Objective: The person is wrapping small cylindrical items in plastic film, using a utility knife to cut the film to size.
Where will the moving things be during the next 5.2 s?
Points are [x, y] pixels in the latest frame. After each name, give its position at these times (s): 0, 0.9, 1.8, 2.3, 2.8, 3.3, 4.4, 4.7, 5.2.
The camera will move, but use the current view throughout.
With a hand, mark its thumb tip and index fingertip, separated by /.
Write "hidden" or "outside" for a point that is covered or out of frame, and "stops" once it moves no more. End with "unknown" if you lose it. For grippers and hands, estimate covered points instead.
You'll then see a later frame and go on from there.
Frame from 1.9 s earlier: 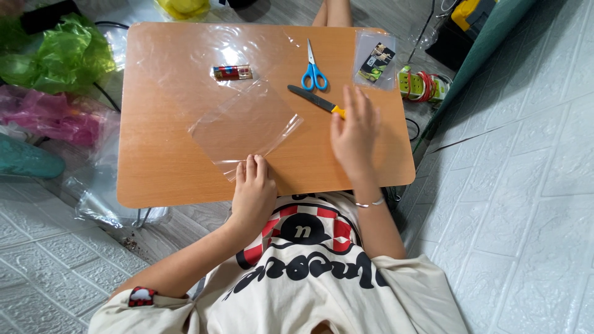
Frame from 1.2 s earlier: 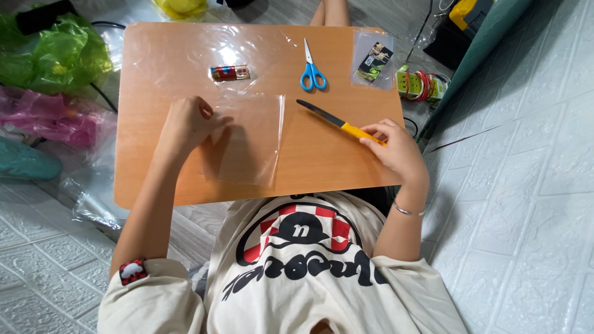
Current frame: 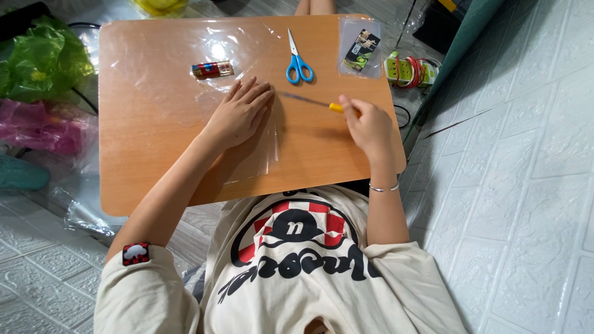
yellow-handled knife: [326, 105] [319, 118] [351, 142] [361, 134] [320, 149] [311, 138] [326, 138] [302, 130] [313, 129]
small clear plastic bag: [239, 133] [241, 136] [244, 127] [243, 128] [247, 130] [249, 124] stops
left hand: [266, 111]/[273, 90] [258, 108]/[270, 90] [244, 99]/[244, 74] [268, 175]/[260, 155] [265, 138]/[265, 135] [289, 122]/[259, 83] [292, 127]/[258, 82] stops
right hand: [342, 100]/[346, 120] [339, 107]/[346, 118] [367, 129]/[375, 146] [377, 145]/[375, 136] [340, 159]/[339, 146] [327, 155]/[332, 145] [340, 153]/[343, 145] [318, 145]/[320, 139] [329, 145]/[332, 138]

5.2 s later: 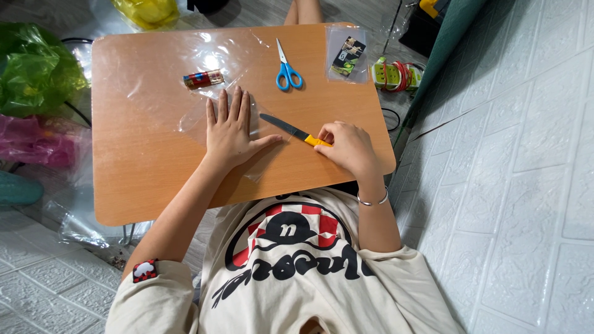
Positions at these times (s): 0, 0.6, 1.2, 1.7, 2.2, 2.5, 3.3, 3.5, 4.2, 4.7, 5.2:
yellow-handled knife: [303, 135] [291, 133] [304, 130] [290, 143] [294, 143] [300, 145] [296, 137] [285, 132] [278, 125] [278, 126] [268, 117]
right hand: [318, 151]/[321, 143] [309, 148]/[312, 141] [318, 147]/[321, 141] [306, 158]/[309, 151] [308, 158]/[313, 152] [315, 160]/[318, 154] [311, 151]/[314, 145] [299, 147]/[302, 140] [291, 141]/[296, 135] [293, 142]/[297, 135] [282, 131]/[287, 124]

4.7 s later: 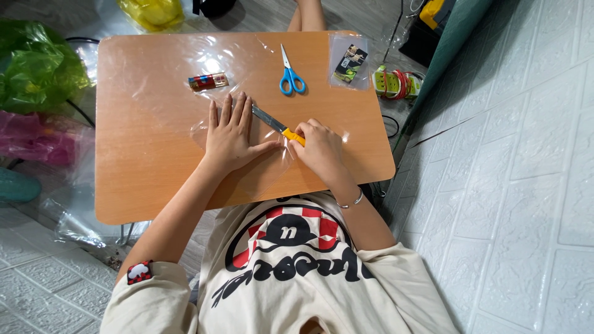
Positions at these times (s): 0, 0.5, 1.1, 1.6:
yellow-handled knife: [280, 128] [270, 119] [262, 111] [283, 115]
right hand: [294, 143]/[299, 137] [284, 133]/[289, 126] [278, 123]/[282, 118] [297, 131]/[302, 125]

